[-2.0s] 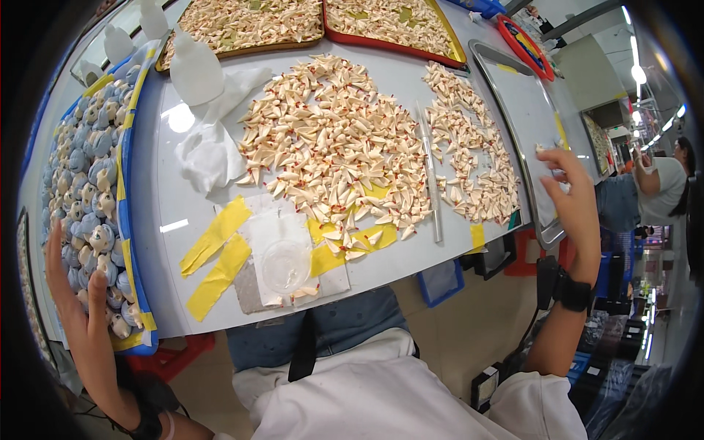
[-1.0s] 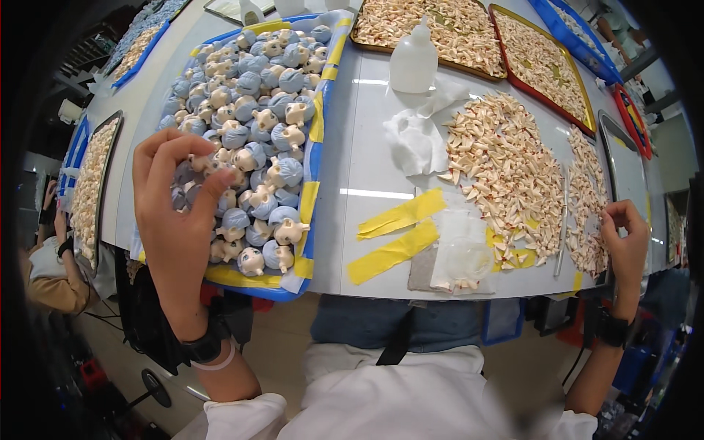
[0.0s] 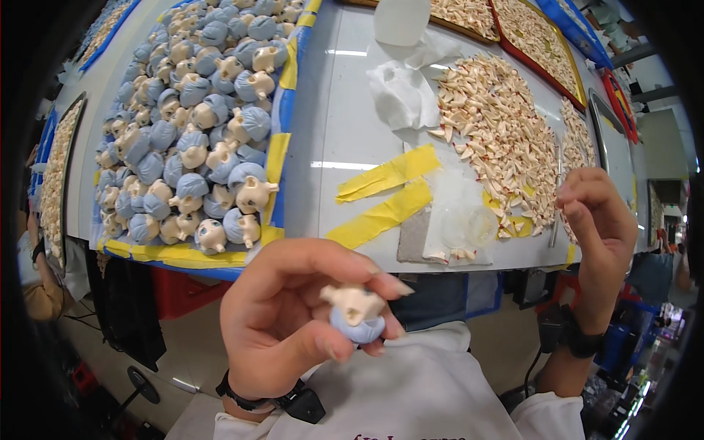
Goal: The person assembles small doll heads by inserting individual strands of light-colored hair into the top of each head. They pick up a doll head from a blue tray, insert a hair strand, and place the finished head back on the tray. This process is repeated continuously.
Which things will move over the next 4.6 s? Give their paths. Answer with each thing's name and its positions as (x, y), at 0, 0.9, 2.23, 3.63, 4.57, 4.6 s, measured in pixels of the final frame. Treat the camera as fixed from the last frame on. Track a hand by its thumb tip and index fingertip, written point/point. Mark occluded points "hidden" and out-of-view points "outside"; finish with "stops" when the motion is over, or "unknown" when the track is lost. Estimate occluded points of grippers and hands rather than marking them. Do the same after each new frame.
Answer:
blue-haired doll head: (355, 311) (383, 308) (443, 343) (377, 297) (383, 322) (381, 326)
small red-tipped cream piece: (559, 196) (551, 208) (458, 345) (368, 306) hidden hidden
small red-tipped cream piece: hidden hidden hidden (570, 171) (488, 221) (489, 221)
left hand: (350, 349)/(348, 273) (399, 343)/(377, 279) (446, 354)/(442, 315) (417, 344)/(365, 257) (418, 364)/(392, 309) (416, 363)/(392, 310)
right hand: (569, 204)/(570, 199) (552, 210)/(565, 196) (467, 319)/(482, 333) (579, 174)/(578, 164) (511, 225)/(517, 217) (512, 227)/(517, 219)

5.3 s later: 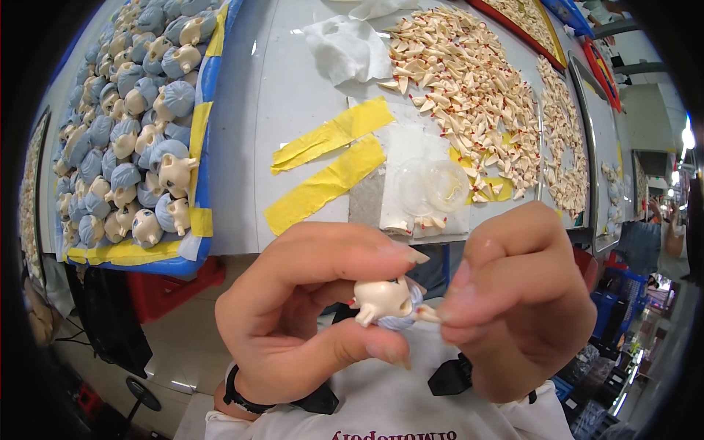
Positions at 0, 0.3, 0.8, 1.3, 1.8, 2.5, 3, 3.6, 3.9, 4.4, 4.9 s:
blue-haired doll head: (386, 301) (390, 319) (434, 305) (618, 206) hidden hidden hidden hidden hidden hidden hidden
blue-haired doll head: hidden hidden hidden hidden hidden (39, 204) (221, 299) (364, 290) (391, 295) (415, 322) (328, 276)
small red-tipped cream piece: (429, 315) (413, 319) hidden hidden hidden hidden hidden hidden hidden hidden hidden
small red-tipped cream piece: hidden hidden hidden hidden hidden hidden (588, 167) (451, 194) (467, 200) (430, 329) (342, 293)
left hand: (425, 362)/(375, 248) (408, 388)/(373, 273) (439, 324)/(430, 278) (120, 220)/(81, 153) (117, 121)/(112, 83) (39, 203)/(40, 173) (256, 353)/(177, 241) (391, 334)/(363, 267) (407, 349)/(391, 262) (426, 353)/(409, 286) (386, 328)/(315, 235)
right hand: (441, 307)/(463, 306) (434, 305)/(438, 312) (433, 380)/(449, 235) (616, 209)/(618, 195) (576, 185)/(578, 174) (595, 165)/(592, 163) (598, 169)/(598, 161) (470, 181)/(474, 165) (474, 214)/(492, 190) (439, 303)/(463, 315) (545, 166)/(548, 141)

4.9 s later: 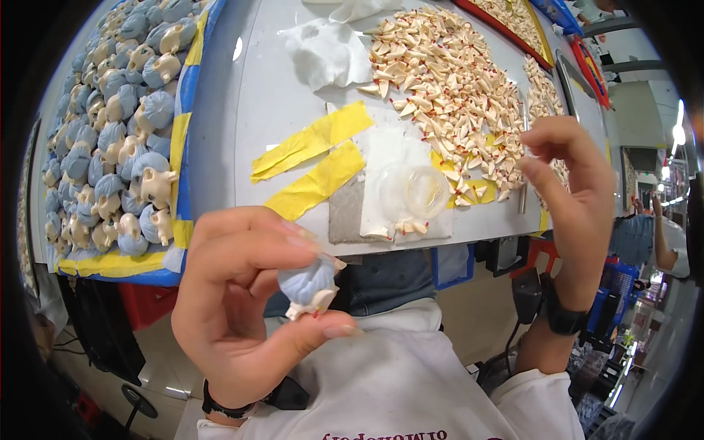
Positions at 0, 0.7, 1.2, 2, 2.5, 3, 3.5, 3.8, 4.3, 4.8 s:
blue-haired doll head: (308, 285) (320, 278) (323, 297) (369, 297) (388, 311) (603, 202) hidden hidden hidden hidden
blue-haired doll head: hidden hidden hidden hidden hidden hidden hidden hidden (97, 143) (61, 174)
small red-tipped cream piece: hidden (544, 133) (473, 175) (418, 301) (409, 308) hidden hidden hidden hidden hidden
left hand: (367, 335)/(294, 246) (376, 324)/(304, 233) (372, 356)/(314, 309) (411, 379)/(345, 249) (423, 363)/(365, 278) (100, 223)/(53, 152) (103, 151)/(90, 109) (94, 162)/(96, 126) (90, 161)/(85, 132) (61, 173)/(59, 151)
right hand: (529, 169)/(533, 143) (547, 138)/(552, 125) (485, 186)/(502, 167) (422, 302)/(446, 290) (411, 330)/(452, 288) (598, 203)/(600, 187) (568, 184)/(569, 169) (561, 174)/(568, 168) (561, 170)/(564, 163) (591, 171)/(595, 168)

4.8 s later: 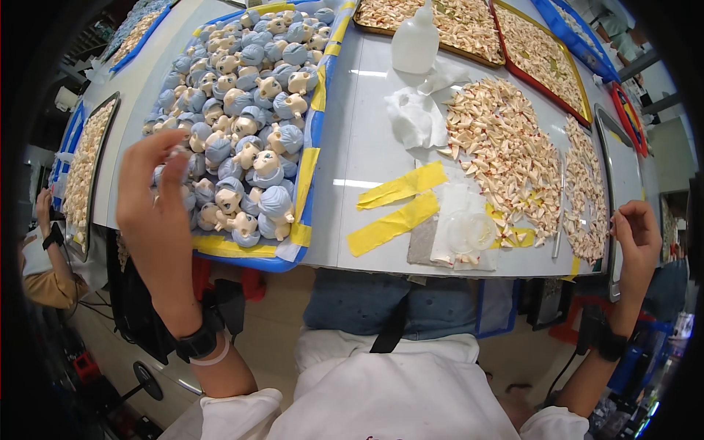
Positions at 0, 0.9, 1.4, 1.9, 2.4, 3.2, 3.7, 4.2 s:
blue-haired doll head: (176, 157) (404, 298) (417, 293) (441, 300) (434, 293) (424, 283) (397, 279) (387, 285)
small red-tipped cream piece: (613, 219) (488, 233) (505, 261) (473, 329) (457, 315) (433, 294) (395, 292) (387, 297)
small red-tipped cream piece: hidden hidden hidden hidden hidden hidden (579, 187) (562, 185)
left hand: (177, 157)/(177, 138) (417, 318)/(387, 257) (433, 326)/(419, 262) (449, 330)/(450, 272) (460, 338)/(463, 302) (431, 308)/(426, 261) (417, 303)/(392, 255) (401, 306)/(379, 263)
right hand: (619, 218)/(622, 215) (509, 233)/(514, 221) (500, 268)/(521, 250) (470, 338)/(497, 316) (478, 315)/(487, 320) (550, 211)/(552, 204) (584, 195)/(584, 187) (570, 194)/(570, 183)

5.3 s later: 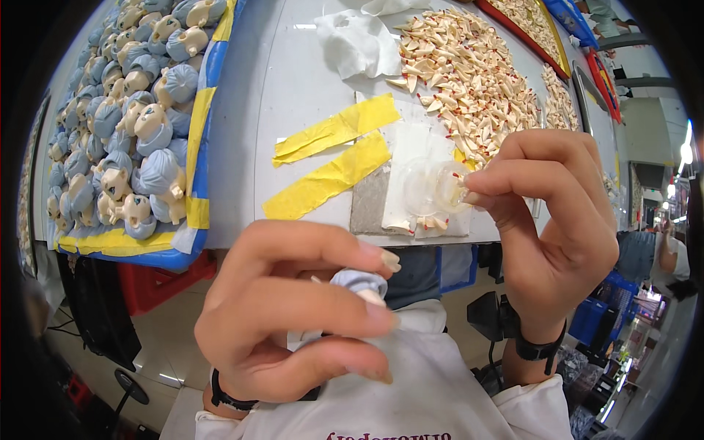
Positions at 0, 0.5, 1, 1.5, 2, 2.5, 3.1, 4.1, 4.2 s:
blue-haired doll head: (360, 288) (376, 295) (377, 305) (417, 311) (607, 229) hidden hidden hidden hidden
small red-tipped cream piece: (461, 185) (477, 204) (400, 307) (440, 313) hidden hidden hidden hidden hidden
small red-tipped cream piece: hidden hidden hidden hidden hidden hidden (566, 189) (589, 179) (589, 180)
left hand: (388, 362)/(355, 306) (417, 373)/(361, 247) (401, 374)/(339, 265) (423, 336)/(416, 288) (99, 227)/(71, 152) (140, 141)/(122, 72) (94, 113)/(108, 89) (84, 124)/(72, 107) (81, 124)/(68, 109)
right hand: (494, 191)/(499, 179) (484, 216)/(505, 205) (411, 304)/(428, 307) (412, 366)/(429, 248) (602, 236)/(605, 221) (576, 207)/(578, 194) (575, 192)/(580, 188) (596, 179)/(597, 173) (598, 180)/(599, 174)

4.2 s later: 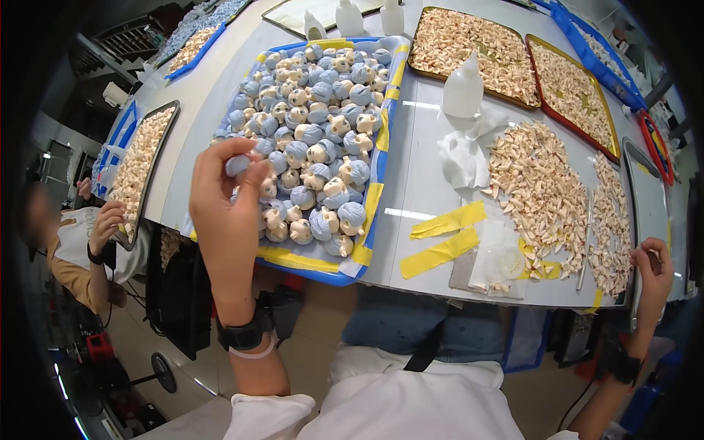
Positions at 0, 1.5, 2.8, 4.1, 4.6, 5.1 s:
blue-haired doll head: (241, 165) (456, 346) (448, 315) (477, 354) (441, 304) (452, 313)
small red-tipped cream piece: (635, 252) (504, 354) (518, 267) (492, 350) (435, 310) (447, 317)
left hand: (261, 165)/(248, 148) (490, 363)/(496, 348) (457, 343)/(455, 295) (475, 366)/(477, 332) (474, 340)/(433, 278) (472, 347)/(455, 291)
right hand: (642, 251)/(643, 245) (482, 361)/(520, 356) (541, 264)/(547, 253) (489, 344)/(510, 341) (585, 247)/(588, 233) (588, 231)/(591, 224)

